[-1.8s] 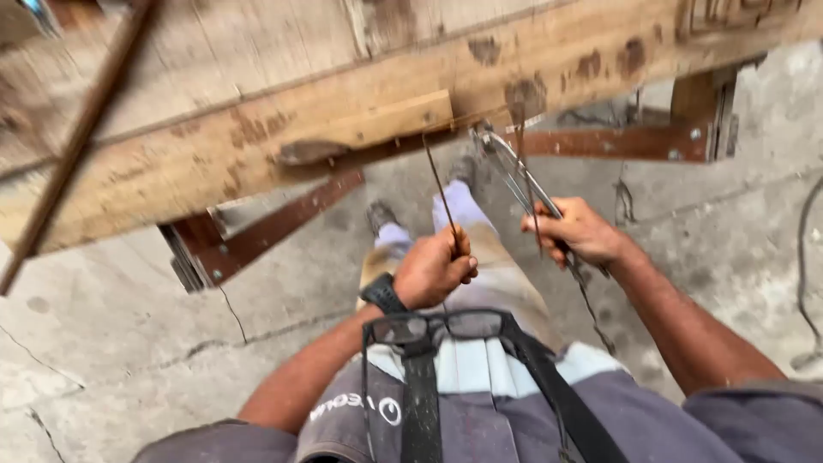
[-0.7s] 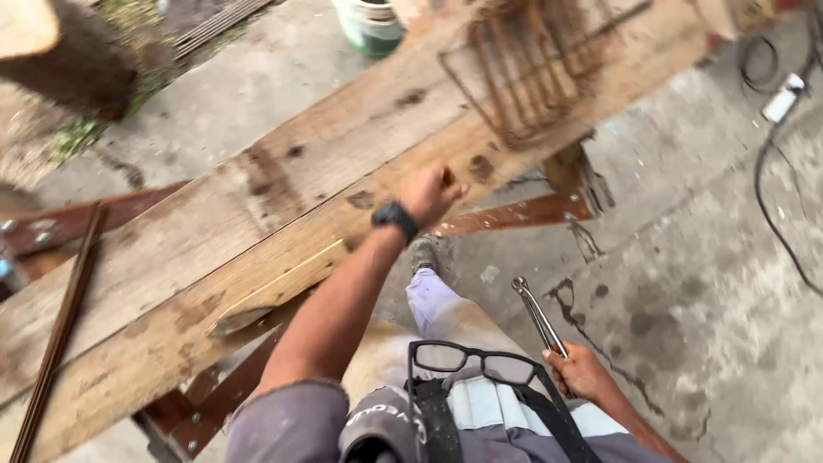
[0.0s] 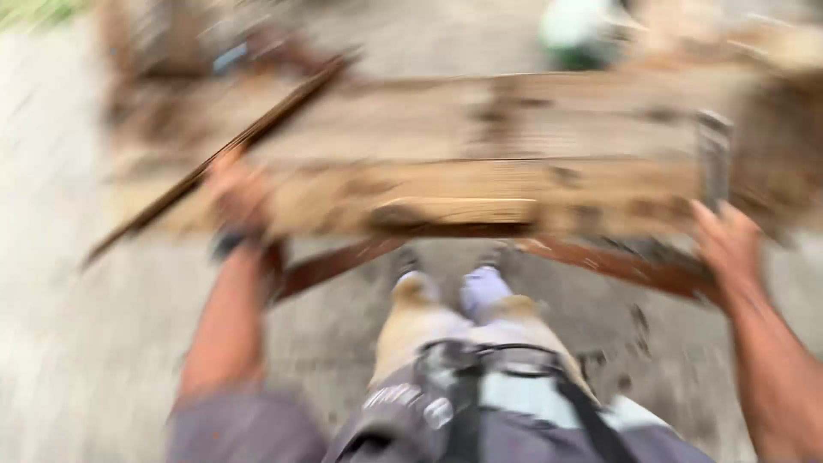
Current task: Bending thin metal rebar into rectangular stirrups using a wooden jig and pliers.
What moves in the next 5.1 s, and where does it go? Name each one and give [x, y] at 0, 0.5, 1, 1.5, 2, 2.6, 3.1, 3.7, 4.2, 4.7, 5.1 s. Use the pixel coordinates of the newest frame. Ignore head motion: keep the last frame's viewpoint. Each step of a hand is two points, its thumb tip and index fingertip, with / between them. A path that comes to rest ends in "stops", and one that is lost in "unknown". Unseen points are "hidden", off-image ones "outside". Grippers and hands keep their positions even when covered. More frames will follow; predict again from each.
long steel pincer pliers: [714, 174] [593, 326] [580, 346] [559, 282] [561, 276] [604, 282] [604, 261] [573, 273] [493, 289] [479, 281] [522, 301]
thin rusty rebar piece: hidden hidden [301, 169] [410, 237] [376, 242] [380, 243] [378, 241] [379, 245] [385, 243] [380, 246] [372, 245]
left hand: [270, 172]/[252, 158] [239, 166]/[235, 163] [302, 174]/[297, 171] [408, 239]/[406, 237] [398, 246]/[387, 230] [400, 239]/[370, 221] [401, 241]/[364, 217] [391, 239]/[372, 223] [393, 239]/[374, 221] [395, 239]/[373, 226] [388, 249]/[375, 223]
right hand: [697, 205]/[708, 233] [589, 353]/[595, 380] [573, 365]/[566, 389] [551, 306]/[547, 328] [559, 299]/[555, 308] [624, 298]/[601, 291] [621, 269]/[595, 275] [594, 319]/[604, 312] [455, 317]/[461, 316] [439, 295]/[444, 297] [518, 318]/[504, 329]

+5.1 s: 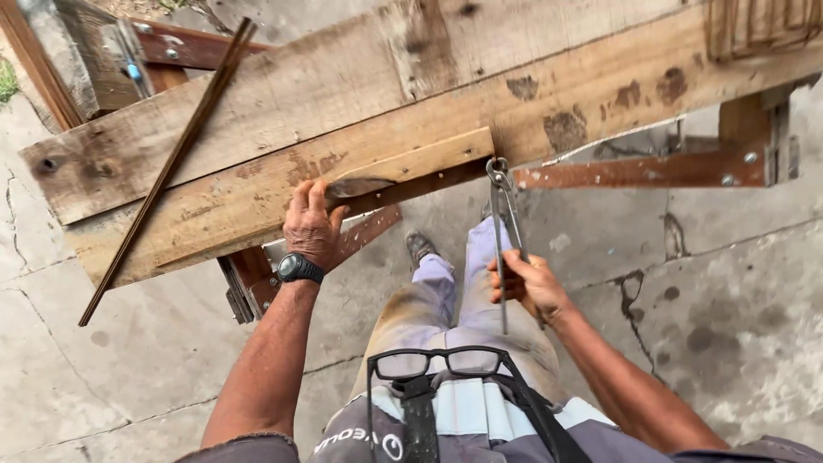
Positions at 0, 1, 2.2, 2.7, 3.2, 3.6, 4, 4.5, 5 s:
long steel pincer pliers: [507, 231] [518, 161] [576, 85] [580, 74] [573, 103] [592, 171] [582, 168] [576, 176] [506, 226]
thin rusty rebar piece: [328, 210] [292, 161] [456, 174] [526, 147] [538, 140] [548, 139] [542, 138] [528, 150] [510, 178]
left hand: [348, 209]/[323, 184] [306, 144]/[312, 146] [360, 202]/[360, 202] [378, 198]/[386, 208] [380, 201]/[385, 212] stops
right hand: [505, 251]/[493, 266] [509, 209]/[505, 208] [597, 141]/[606, 133] [591, 126]/[608, 119] [587, 145]/[610, 137] [613, 182]/[594, 181] [601, 176]/[579, 184] [600, 216]/[619, 200] [484, 273]/[489, 270]

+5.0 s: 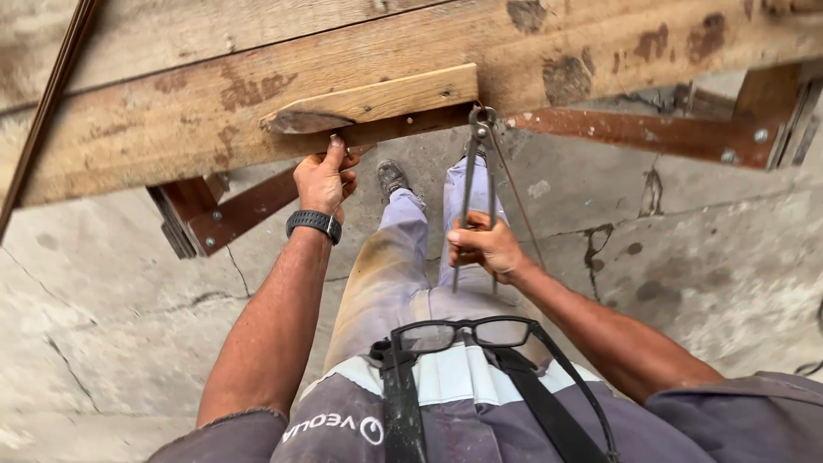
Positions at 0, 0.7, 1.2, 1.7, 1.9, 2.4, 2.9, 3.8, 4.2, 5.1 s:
long steel pincer pliers: [478, 186] [447, 184] [509, 207] [517, 196] [493, 217] [470, 198] [459, 189] [494, 201] [523, 187] [494, 79]
thin rusty rebar piece: [491, 131] [478, 139] [487, 145] [485, 144] [484, 139] [481, 144] [481, 141] [483, 138] [483, 137] [457, 82]
left hand: [339, 138]/[338, 155] [337, 135]/[337, 152] [341, 136]/[341, 150] [342, 137]/[342, 153] [342, 137]/[343, 154] [342, 136]/[340, 152] [342, 136]/[340, 151] [342, 133]/[338, 147] [340, 138]/[337, 151] [387, 179]/[403, 185]
right hand: [448, 236]/[454, 232] [399, 217]/[408, 215] [481, 241]/[468, 224] [505, 217]/[496, 219] [493, 234]/[482, 221] [473, 219]/[454, 200] [436, 211]/[427, 223] [472, 231]/[458, 236] [493, 220]/[501, 215] [546, 109]/[541, 113]

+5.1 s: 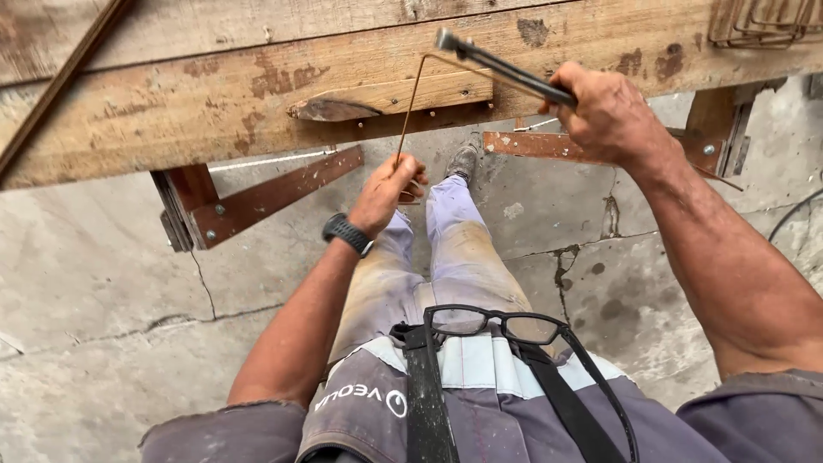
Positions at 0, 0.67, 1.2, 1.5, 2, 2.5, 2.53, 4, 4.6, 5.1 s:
long steel pincer pliers: [514, 73] [523, 45] [525, 41] [517, 43] [574, 80] [577, 125] [576, 124] [470, 180] [458, 178] [463, 176]
thin rusty rebar piece: [482, 75] [478, 105] [480, 107] [481, 106] [487, 103] [483, 108] [483, 109] [467, 156] [462, 159] [466, 165]
left hand: [411, 161]/[422, 171] [434, 187]/[444, 216] [435, 188]/[441, 218] [429, 164]/[447, 184] [416, 116]/[440, 143] [419, 115]/[437, 147] [419, 114]/[437, 147] [425, 110]/[441, 145] [425, 111]/[439, 151] [431, 123]/[442, 164]
right hand: [559, 99]/[553, 104] [538, 97]/[545, 83] [542, 92]/[547, 76] [539, 93]/[545, 69] [605, 107]/[599, 117] [599, 134]/[573, 143] [599, 133]/[573, 143] [431, 238]/[431, 235] [413, 229]/[414, 223] [430, 225]/[422, 224]

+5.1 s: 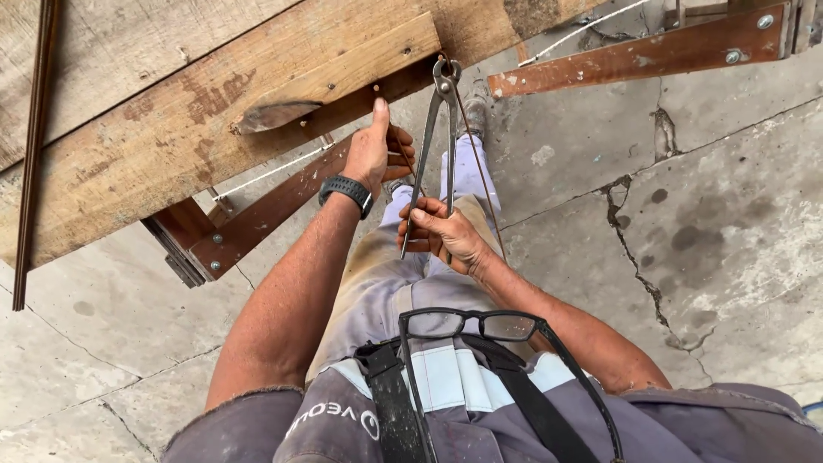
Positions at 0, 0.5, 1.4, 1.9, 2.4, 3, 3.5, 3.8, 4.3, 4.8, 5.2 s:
long steel pincer pliers: [436, 148] [431, 147] [528, 130] [496, 132] [543, 106] [530, 32] outside outside outside [547, 57] [546, 58]
thin rusty rebar piece: [435, 135] [431, 137] [431, 140] [430, 141] [435, 138] [401, 112] [379, 126] [393, 119] [394, 116] [390, 122] [385, 119]
left hand: [380, 99]/[410, 140] [380, 99]/[411, 141] [376, 103]/[406, 147] [376, 102]/[406, 150] [387, 106]/[405, 129] [277, 111]/[304, 100] [286, 145]/[323, 174] [308, 136]/[341, 157] [306, 130]/[345, 141] stops
right hand: [411, 212]/[405, 212] [392, 211]/[393, 211] [501, 200]/[504, 202] [487, 187]/[490, 189] [499, 191]/[506, 187] [543, 145]/[543, 127] [459, 46]/[462, 38] [473, 33]/[480, 25] [597, 33]/[588, 41] [575, 66]/[551, 84] [566, 65]/[579, 100]

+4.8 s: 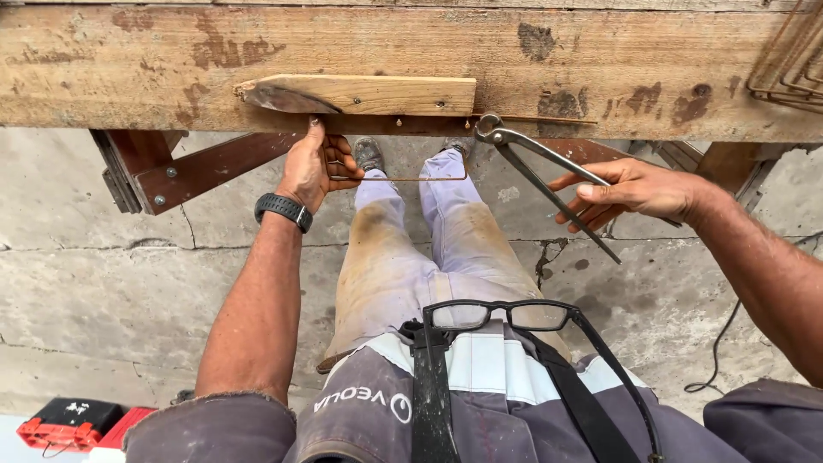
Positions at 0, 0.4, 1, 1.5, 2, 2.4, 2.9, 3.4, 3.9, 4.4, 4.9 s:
long steel pincer pliers: [559, 170] [557, 163] [467, 194] [437, 184] [432, 186] [460, 210] [503, 159] [508, 163] [486, 74] [493, 64] [521, 68]
thin rusty rebar piece: [401, 147] [399, 148] [402, 144] [402, 139] [402, 141] [404, 141] [403, 148] [409, 231] [431, 184] [433, 182] [436, 175]
left hand: [315, 119]/[348, 149] [313, 119]/[349, 149] [315, 112]/[356, 143] [316, 109]/[357, 141] [316, 110]/[356, 143] [315, 111]/[353, 144] [328, 131]/[345, 147] [335, 235]/[354, 211] [395, 143]/[404, 170] [394, 141]/[404, 170] [394, 124]/[419, 150]
right hand: [577, 194]/[551, 189] [569, 180]/[566, 209] [433, 245]/[438, 236] [386, 219]/[394, 216] [383, 218]/[390, 211] [440, 243]/[428, 218] [465, 201]/[472, 194] [492, 245]/[493, 235] [497, 131]/[510, 126] [490, 122]/[509, 104] [512, 119]/[537, 115]

